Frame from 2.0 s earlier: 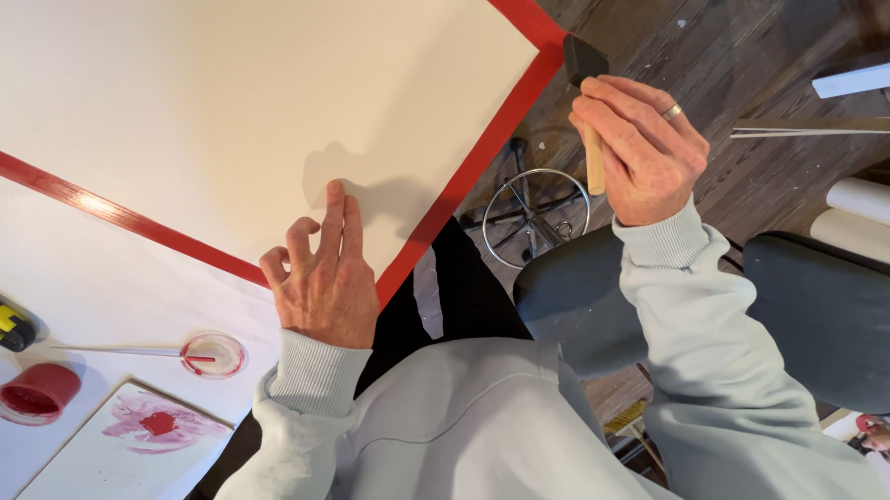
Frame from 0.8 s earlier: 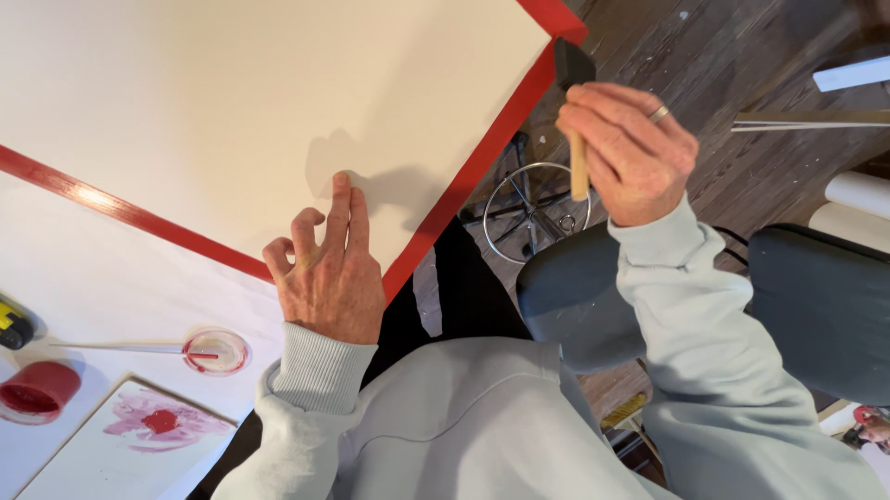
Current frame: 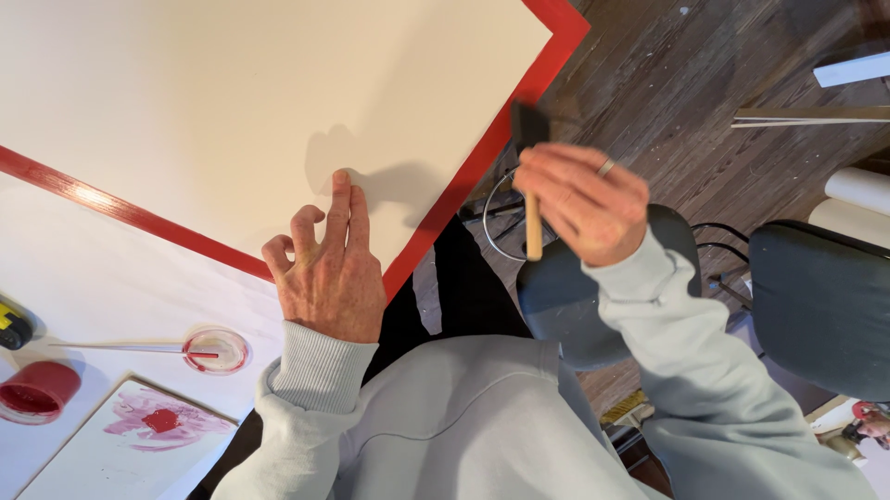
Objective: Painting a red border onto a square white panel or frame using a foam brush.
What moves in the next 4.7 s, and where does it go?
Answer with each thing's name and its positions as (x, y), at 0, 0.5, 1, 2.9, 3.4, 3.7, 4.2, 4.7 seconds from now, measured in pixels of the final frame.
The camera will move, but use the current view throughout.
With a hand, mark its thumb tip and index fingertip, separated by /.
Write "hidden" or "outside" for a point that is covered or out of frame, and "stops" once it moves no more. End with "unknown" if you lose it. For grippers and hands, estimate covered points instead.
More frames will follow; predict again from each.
white panel with red border: (278, 104) (278, 105) (278, 102) (376, 147) (350, 125) (376, 121) (365, 218) (365, 218)
black foam brush with wooden handle: (531, 178) (581, 131) (546, 181) (655, 94) (620, 216) (620, 204) (577, 284) (265, 456)
left hand: (341, 250)/(352, 189) (339, 249)/(352, 188) (335, 251)/(348, 191) (61, 250)/(111, 201) unknown
right hand: (523, 183)/(517, 176) (569, 132)/(568, 125) (544, 184)/(532, 180) (666, 62)/(625, 56) (641, 193)/(615, 209) (641, 187)/(607, 176) (592, 279)/(576, 272) (263, 458)/(249, 455)

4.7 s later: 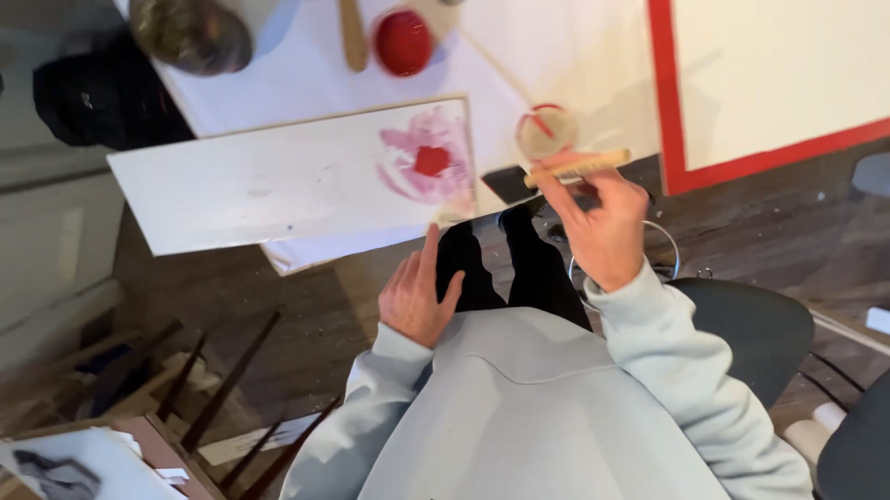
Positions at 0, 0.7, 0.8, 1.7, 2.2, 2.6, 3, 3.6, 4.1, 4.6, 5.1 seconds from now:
black foam brush with wooden handle: (553, 172) (484, 177) (480, 165) (460, 166) (565, 203) (768, 247) (764, 235) (758, 229) (762, 226) (773, 224) (760, 219)
left hand: (459, 269)/(432, 223) (461, 266)/(426, 211) (462, 266)/(427, 212) (463, 271)/(425, 217) (444, 277)/(412, 235) (521, 314)/(545, 275) (535, 338)/(550, 303) (530, 331)/(540, 297) (530, 327)/(543, 295) (599, 201)/(661, 160) (610, 195)/(663, 144)
right hand: (536, 176)/(543, 161) (465, 176)/(466, 177) (464, 166)/(459, 159) (443, 165)/(442, 161) (540, 202)/(547, 194) (757, 238)/(752, 236) (749, 224)/(745, 222) (736, 225)/(758, 216) (745, 214)/(743, 212) (751, 209)/(758, 206) (741, 206)/(756, 205)

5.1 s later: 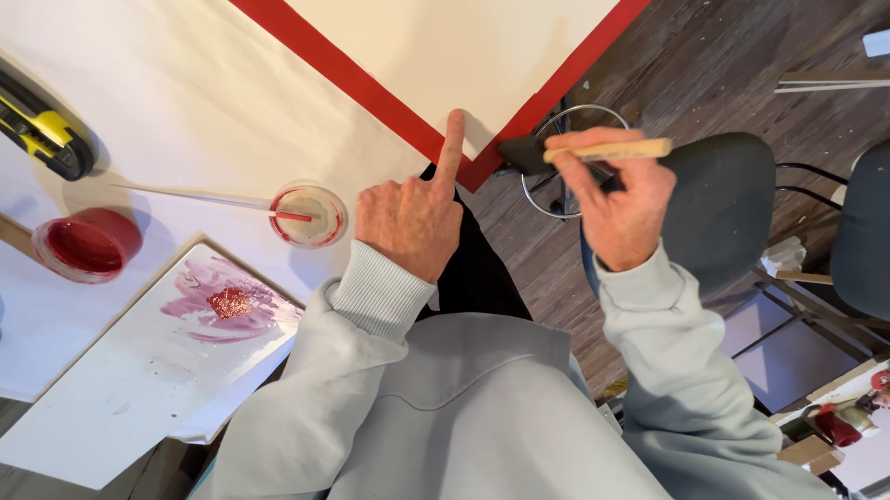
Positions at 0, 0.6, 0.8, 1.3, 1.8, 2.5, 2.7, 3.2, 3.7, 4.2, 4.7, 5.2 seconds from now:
black foam brush with wooden handle: (581, 154) (587, 147) (647, 118) (658, 103) (601, 130) (660, 76) (706, 31) (719, 42) (622, 138) outside outside outside
left hand: (432, 201)/(450, 112) (427, 194)/(450, 114) (425, 192)/(448, 112) (427, 188)/(448, 112) (426, 192)/(446, 111) (424, 195)/(446, 114) (424, 189)/(443, 111) (428, 180)/(445, 103) (441, 177)/(460, 93) (439, 182)/(458, 103) (437, 191)/(450, 115) (433, 199)/(443, 122)
right hand: (554, 149)/(566, 142) (553, 153)/(571, 134) (619, 112)/(641, 99) (626, 105)/(649, 90) (566, 133)/(581, 116) (625, 79)/(648, 58) (671, 35)/(703, 11) (685, 44)/(710, 27) (606, 129)/(607, 127) outside (716, 10)/outside outside

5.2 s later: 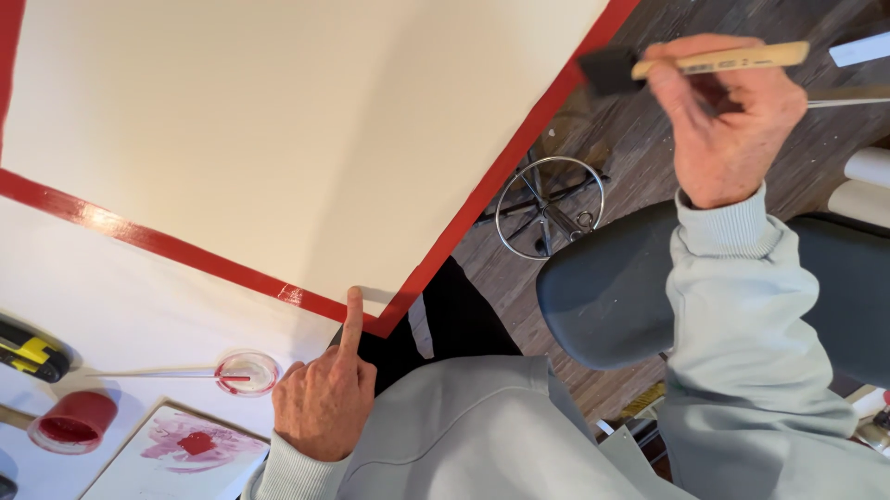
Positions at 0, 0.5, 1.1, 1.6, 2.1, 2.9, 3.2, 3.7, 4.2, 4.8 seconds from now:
black foam brush with wooden handle: (688, 64) (600, 201) (626, 133) (739, 85) (611, 346) outside outside outside (270, 464) outside
left hand: (348, 359)/(345, 289) (343, 359)/(345, 286) (339, 363)/(339, 292) (347, 355)/(338, 300) (359, 439)/(362, 436) outside (357, 487)/(339, 482) (336, 437)/(312, 431) (354, 446)/(342, 436) (350, 480)/outside
right hand: (649, 66)/(665, 49) (563, 223)/(577, 201) (584, 141)/(600, 133) (702, 73)/(723, 52) (627, 269)/(630, 254) (481, 391)/(457, 373) (395, 412)/(382, 390) (334, 395)/(319, 395) (319, 372)/(301, 372) (317, 396)/(287, 405)

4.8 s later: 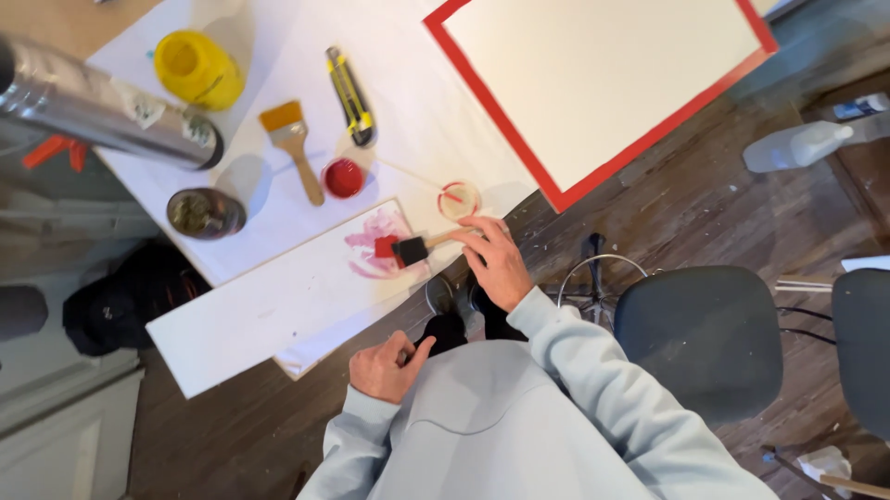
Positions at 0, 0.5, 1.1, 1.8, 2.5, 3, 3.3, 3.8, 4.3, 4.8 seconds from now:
white panel with red border: (598, 69) (598, 69) (598, 69) (598, 69) (598, 69) (598, 69) (598, 69) (598, 69) (577, 116) (580, 118)
black foam brush with wooden handle: (435, 242) (362, 313) stops
left hand: (430, 345)/(405, 362) (503, 340)/(483, 343) (574, 339)/(558, 346) (581, 328)/(570, 337) (550, 301)/(541, 312) (422, 279)/(442, 259) (417, 282)/(431, 262) (419, 235)/(426, 225) (416, 227)/(422, 217) (409, 230)/(418, 213)
right hand: (464, 246)/(448, 235) (594, 294)/(609, 274) (605, 334)/(616, 299) (653, 338)/(645, 305) (718, 259)/(719, 270) (856, 66)/(802, 78) (810, 11)/(749, 32) (772, 7)/(721, 27) (769, 6)/(719, 26) outside/(710, 22)

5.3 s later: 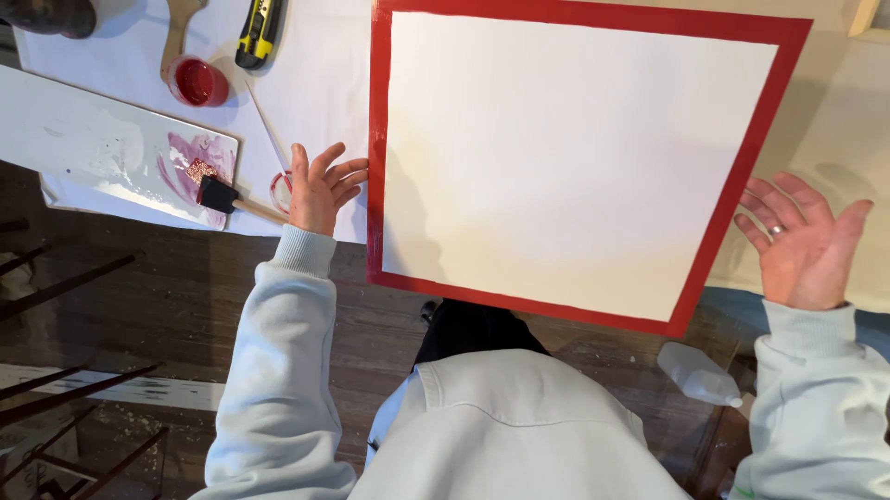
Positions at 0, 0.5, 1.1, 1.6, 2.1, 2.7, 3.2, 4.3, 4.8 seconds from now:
white panel with red border: (567, 167) (588, 124) (604, 127) (630, 132) (716, 104) (748, 155) (762, 129) (640, 169) (654, 166)
left hand: (289, 148)/(343, 142) (281, 150)/(342, 139) (275, 138)/(336, 127) (261, 144)/(321, 138) (274, 130)/(331, 128) (289, 121)/(335, 123) (289, 84)/(334, 98) (315, 98)/(372, 94) (364, 124)/(422, 119)
right hand: (870, 213)/(779, 177) (880, 200)/(815, 166) outside/(866, 162) outside/(834, 180) outside/(835, 157) outside/(823, 151) outside/(827, 148) unknown

